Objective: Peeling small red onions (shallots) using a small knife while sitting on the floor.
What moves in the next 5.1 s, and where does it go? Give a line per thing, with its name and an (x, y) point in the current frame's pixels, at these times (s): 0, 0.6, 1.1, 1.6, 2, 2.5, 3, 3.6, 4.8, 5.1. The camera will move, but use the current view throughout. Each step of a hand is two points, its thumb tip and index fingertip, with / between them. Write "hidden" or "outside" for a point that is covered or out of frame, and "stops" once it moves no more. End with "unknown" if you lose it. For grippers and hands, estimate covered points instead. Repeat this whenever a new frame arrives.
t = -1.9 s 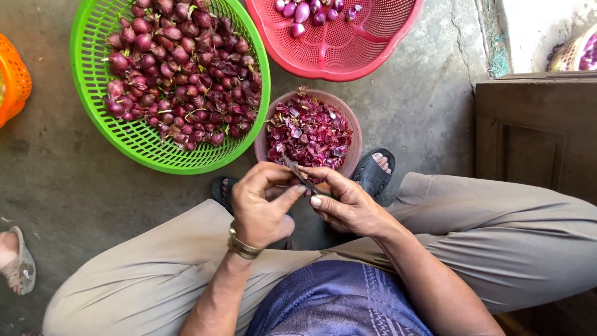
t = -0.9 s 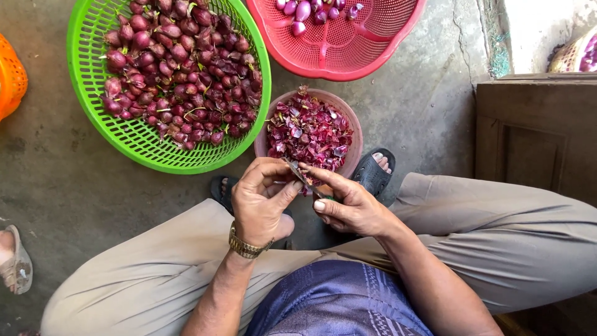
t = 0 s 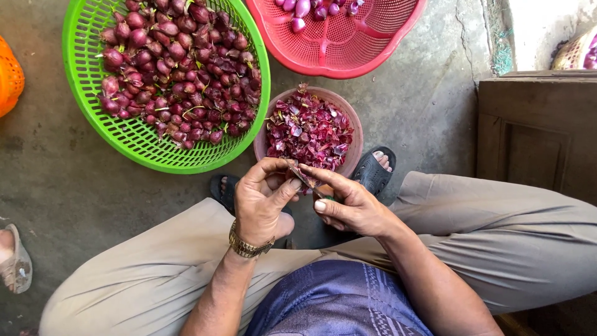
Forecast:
small green-handled knife: (311, 187) (316, 183) (315, 181) (311, 184) (324, 178) (323, 172) (320, 179) (324, 174) stops
small purple shallot: (293, 175) (296, 174) (291, 165) (292, 168) (299, 169) (300, 176) (302, 174) (302, 169) (307, 32) (307, 32)
left hand: (298, 181)/(288, 167) (296, 179)/(290, 166) (292, 173)/(283, 161) (300, 175)/(282, 169) (295, 174)/(293, 162) (292, 178)/(294, 159) (298, 177)/(294, 158) (293, 174)/(294, 158) (115, 86)/(108, 83) (186, 97)/(175, 71)
right hand: (319, 204)/(303, 169) (324, 197)/(308, 168) (321, 203)/(307, 151) (318, 202)/(302, 168) (328, 194)/(309, 153) (332, 182)/(317, 154) (330, 190)/(312, 159) (330, 183)/(317, 156) (318, 183)/(324, 147) (320, 178)/(314, 144)

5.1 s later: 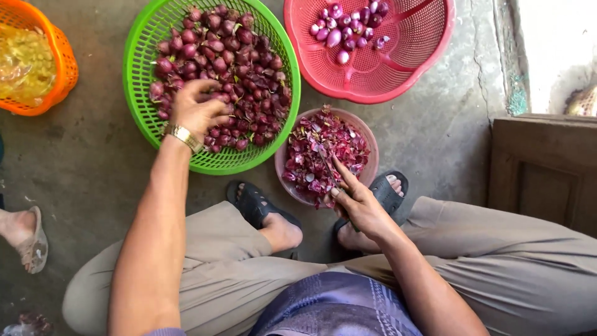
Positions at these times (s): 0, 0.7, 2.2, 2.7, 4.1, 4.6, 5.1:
small green-handled knife: (341, 187) (340, 193) (327, 198) (329, 198) (328, 198) (336, 197) (338, 194)
left hand: (222, 107)/(216, 84) (312, 194)/(305, 180) (318, 194)/(307, 176) (324, 195)/(315, 185) (317, 192)/(309, 179) (310, 188)/(306, 174) (311, 190)/(307, 174)
right hand: (335, 191)/(332, 159) (349, 202)/(333, 176) (334, 214)/(323, 180) (335, 208)/(325, 185) (337, 213)/(323, 185) (338, 213)/(327, 172) (340, 207)/(327, 171)

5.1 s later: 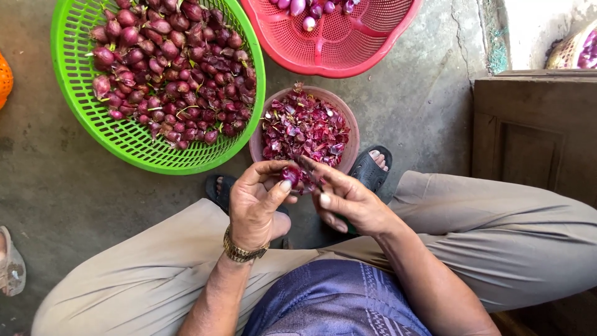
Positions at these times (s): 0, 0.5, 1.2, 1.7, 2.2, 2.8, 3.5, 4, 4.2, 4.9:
left hand: (287, 182)/(282, 164) (290, 181)/(285, 162) (295, 182)/(281, 167) (296, 180)/(282, 168) (292, 181)/(288, 163) (293, 182)/(285, 164) (300, 185)/(284, 171) (300, 183)/(285, 171) (295, 182)/(282, 168) (292, 185)/(282, 166)

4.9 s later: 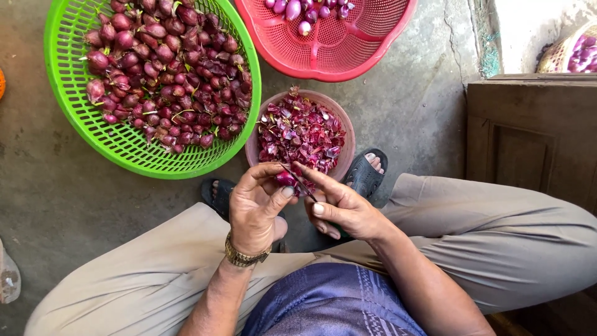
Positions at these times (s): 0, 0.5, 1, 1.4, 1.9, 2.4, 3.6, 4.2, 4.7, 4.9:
small green-handled knife: (308, 191) (313, 189) (316, 190) (315, 190) (312, 187) (322, 170) (307, 194) (331, 159) (343, 152) (321, 169)
plump red shallot: (285, 178) (291, 178) (293, 181) (289, 176) (288, 178) (284, 176) (288, 176) (287, 155) (298, 29) (298, 29)
left hand: (289, 189)/(279, 170) (289, 190)/(283, 167) (288, 186)/(287, 170) (281, 183)/(283, 165) (284, 185)/(280, 169) (276, 185)/(277, 168) (289, 186)/(281, 161) (290, 163)/(284, 143) (147, 90)/(140, 85) (163, 103)/(155, 101)
right hand: (314, 208)/(297, 165) (318, 201)/(298, 158) (322, 204)/(306, 165) (321, 207)/(302, 163) (317, 199)/(301, 171) (325, 183)/(316, 151) (313, 211)/(298, 167) (333, 164)/(328, 135) (319, 173)/(318, 164) (311, 181)/(314, 137)

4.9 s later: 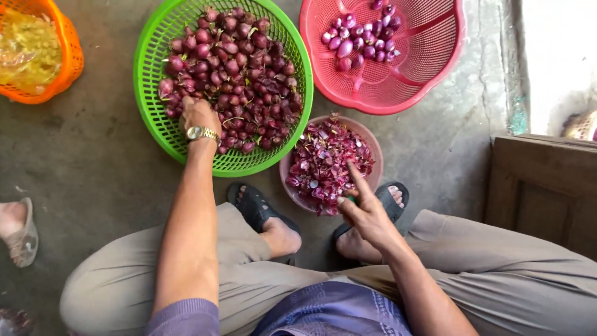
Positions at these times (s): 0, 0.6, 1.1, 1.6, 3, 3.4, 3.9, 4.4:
small green-handled knife: (353, 191) (347, 193) (338, 216) (338, 206) (339, 199) (358, 189) (344, 202) (344, 201)
slender pink-purple shallot: hidden (312, 171) (326, 200) (325, 200) (330, 200) (326, 187) (329, 193) (331, 195)
left hand: (213, 114)/(207, 111) (324, 175)/(320, 156) (337, 214)/(325, 196) (339, 212)/(329, 199) (339, 203)/(331, 195) (315, 186)/(322, 177) (333, 203)/(323, 185) (333, 204)/(324, 189)
right hand: (342, 200)/(349, 161) (355, 206)/(341, 177) (347, 236)/(332, 201) (345, 222)/(335, 199) (350, 214)/(340, 195) (360, 197)/(353, 178) (350, 214)/(338, 187) (350, 214)/(338, 186)

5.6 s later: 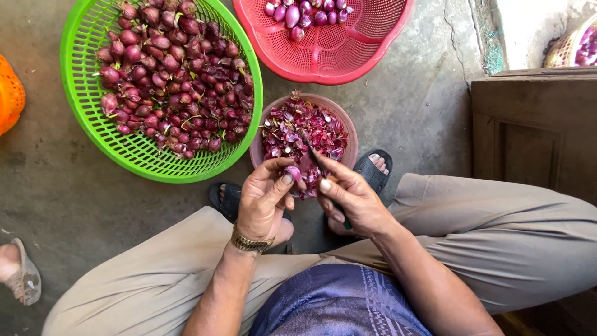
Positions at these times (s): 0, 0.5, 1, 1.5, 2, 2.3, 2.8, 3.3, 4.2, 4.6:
small green-handled knife: (321, 168) (313, 185) (314, 181) (315, 178) (316, 175) (318, 182) (303, 200) (308, 198) (309, 196) (309, 191)
slender pink-purple shallot: (293, 174) (293, 177) (292, 158) hidden hidden hidden hidden hidden hidden hidden
small dark red shallot: hidden hidden hidden hidden hidden (246, 118) (289, 185) (296, 194) stops
left hand: (287, 178)/(289, 161) (291, 178)/(285, 164) (287, 155)/(287, 146) (141, 67)/(130, 53) (242, 108)/(239, 96) (249, 115)/(244, 107) (300, 195)/(289, 179) (302, 198)/(295, 193) (298, 190)/(288, 179) (308, 195)/(299, 187)
right hand: (324, 184)/(314, 153) (320, 198)/(303, 167) (311, 233)/(296, 196) (333, 211)/(333, 215) (319, 192)/(310, 165) (319, 188)/(303, 161) (315, 221)/(297, 187) (316, 213)/(300, 186) (319, 211)/(302, 176) (321, 207)/(305, 183)

